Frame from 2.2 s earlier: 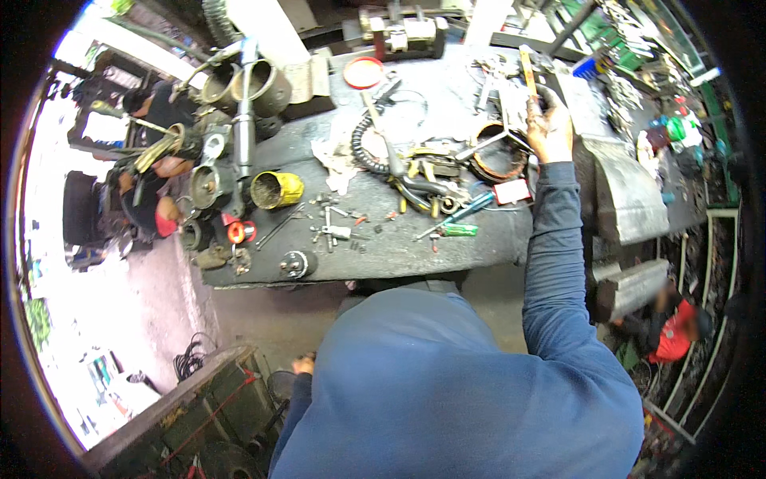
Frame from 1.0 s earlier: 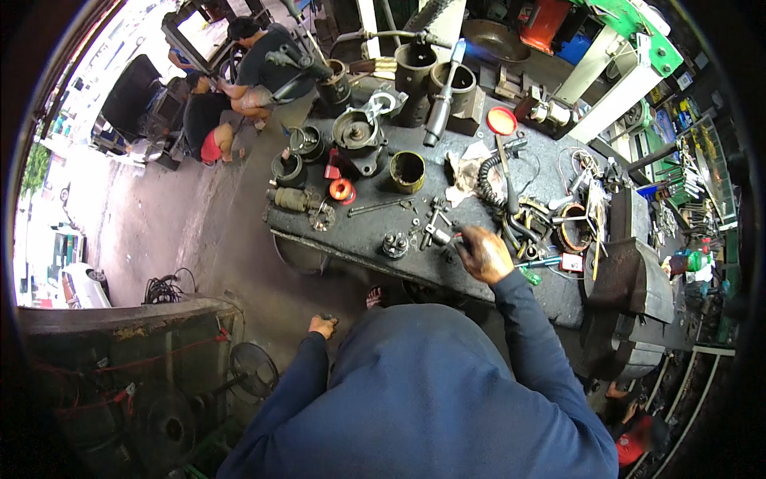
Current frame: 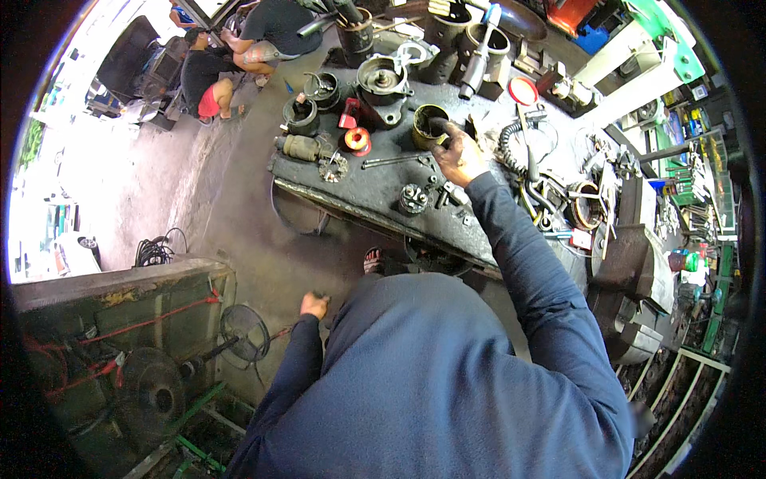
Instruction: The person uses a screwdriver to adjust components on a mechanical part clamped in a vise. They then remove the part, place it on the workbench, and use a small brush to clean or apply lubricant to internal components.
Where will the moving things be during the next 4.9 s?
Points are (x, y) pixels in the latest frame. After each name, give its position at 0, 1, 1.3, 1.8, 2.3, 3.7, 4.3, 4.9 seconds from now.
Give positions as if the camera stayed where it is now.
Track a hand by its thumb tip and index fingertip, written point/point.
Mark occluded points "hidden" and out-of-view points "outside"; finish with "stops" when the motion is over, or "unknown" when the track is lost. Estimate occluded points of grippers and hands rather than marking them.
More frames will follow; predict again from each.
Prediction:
left hand: (329, 298)/(317, 295) (420, 210)/(398, 191) (420, 214)/(398, 183) (416, 215)/(393, 184) (414, 219)/(397, 184) (413, 212)/(396, 169) stops
right hand: (435, 148)/(439, 122) (430, 219)/(420, 188) (444, 208)/(438, 173) (439, 163)/(440, 135) (430, 156)/(431, 133) (434, 235)/(429, 198) (429, 239)/(423, 201) (449, 212)/(432, 199)

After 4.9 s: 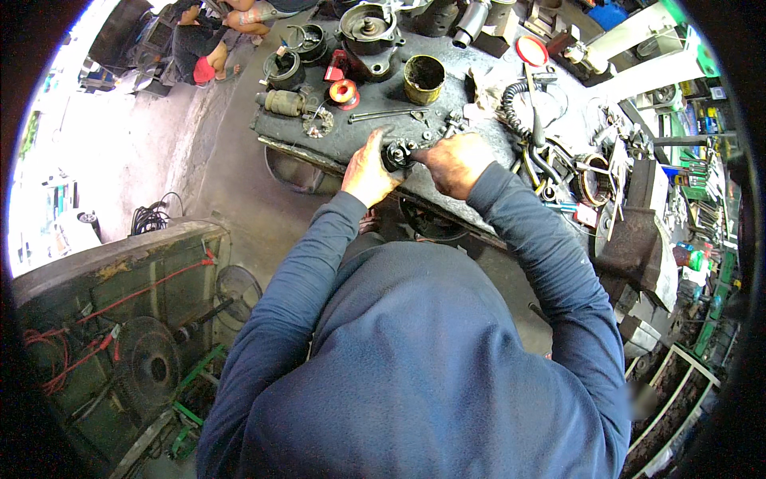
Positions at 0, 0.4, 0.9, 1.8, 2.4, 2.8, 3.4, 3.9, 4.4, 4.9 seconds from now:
stained white rag: (485, 96) (485, 96) (485, 96) (597, 121) (596, 148) stops
small silver cylindrical plunger: (455, 156) (455, 156) (455, 156) (455, 156) (455, 156) (455, 156) (463, 154) (475, 144) (488, 133) (488, 133)
left hand: (405, 173)/(388, 130) (410, 179)/(390, 135) (409, 176)/(389, 144) (316, 304)/(311, 304) (277, 188)/(273, 189) (247, 142)/(238, 149) (287, 266)/(285, 266) (291, 246)/(289, 242) (291, 255)/(290, 252) (295, 242)/(294, 239)
right hand: (443, 173)/(424, 158) (444, 200)/(436, 168) (447, 193)/(434, 167) (579, 127)/(585, 130) (655, 231)/(665, 230) (506, 206)/(513, 194) (452, 171)/(460, 158) (486, 142)/(500, 137) (467, 209)/(488, 193) (458, 188)/(486, 164)

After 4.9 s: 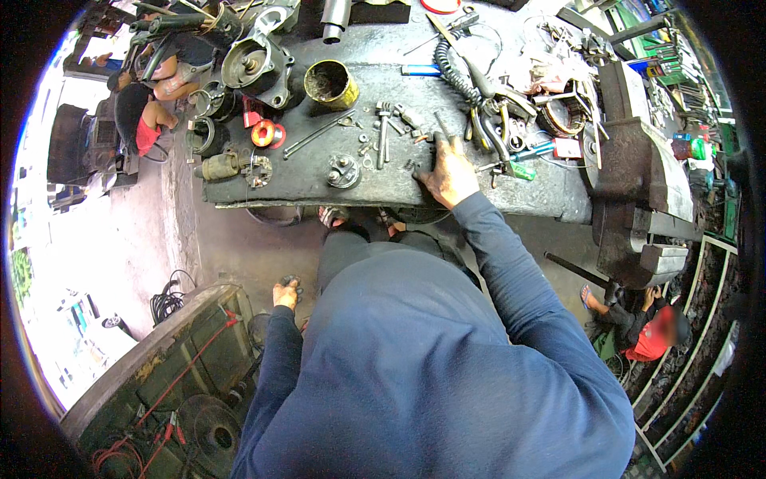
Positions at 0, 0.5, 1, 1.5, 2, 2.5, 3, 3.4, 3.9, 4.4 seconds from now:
pair of long thin bolts: (317, 134) (317, 134) (317, 134) (317, 134) (317, 134) (317, 134) (329, 135) (347, 125) (366, 116) (368, 118)
left hand: (297, 279)/(295, 275) (301, 294)/(299, 289) (304, 285)/(300, 284) (301, 283)/(297, 281) (302, 287)/(299, 287) (311, 300)/(308, 301) (300, 281)/(297, 279) (313, 299)/(310, 300) (307, 285)/(302, 287) (306, 281)/(303, 279)
right hand: (419, 172)/(439, 136) (399, 157)/(400, 132) (420, 151)/(424, 140) (436, 140)/(444, 127) (379, 139)/(370, 124) (360, 141)/(357, 133) (346, 130)/(351, 129) (339, 147)/(323, 147) (388, 113)/(364, 106) (421, 110)/(409, 92)

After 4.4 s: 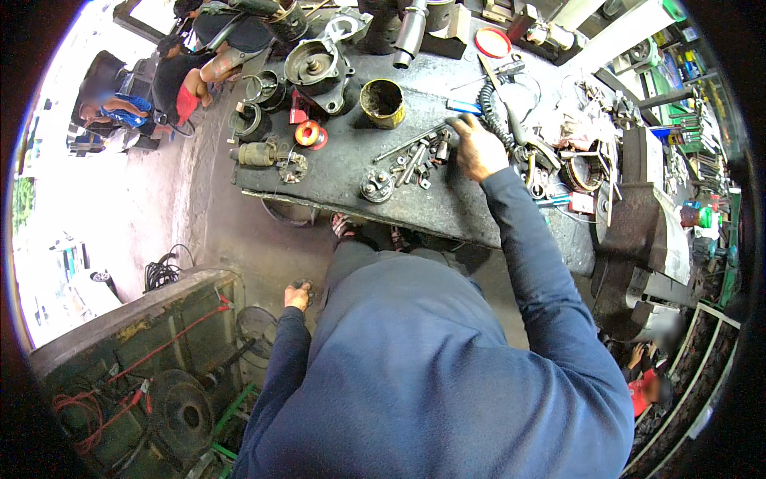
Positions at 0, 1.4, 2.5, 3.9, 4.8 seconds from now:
finned alternator voltage regulator: (539, 183) (539, 183) (539, 187) (547, 424) hidden
green-handled screwdriver: hidden hidden (550, 202) (568, 301) hidden
left hand: (309, 283)/(306, 281) (300, 257)/(299, 253) (286, 244)/(286, 241) (389, 251)/(388, 250) (539, 290)/(535, 282)
right hand: (457, 144)/(449, 125) (518, 188)/(533, 173) (524, 193)/(550, 176) (543, 423)/(547, 409) (497, 386)/(488, 384)

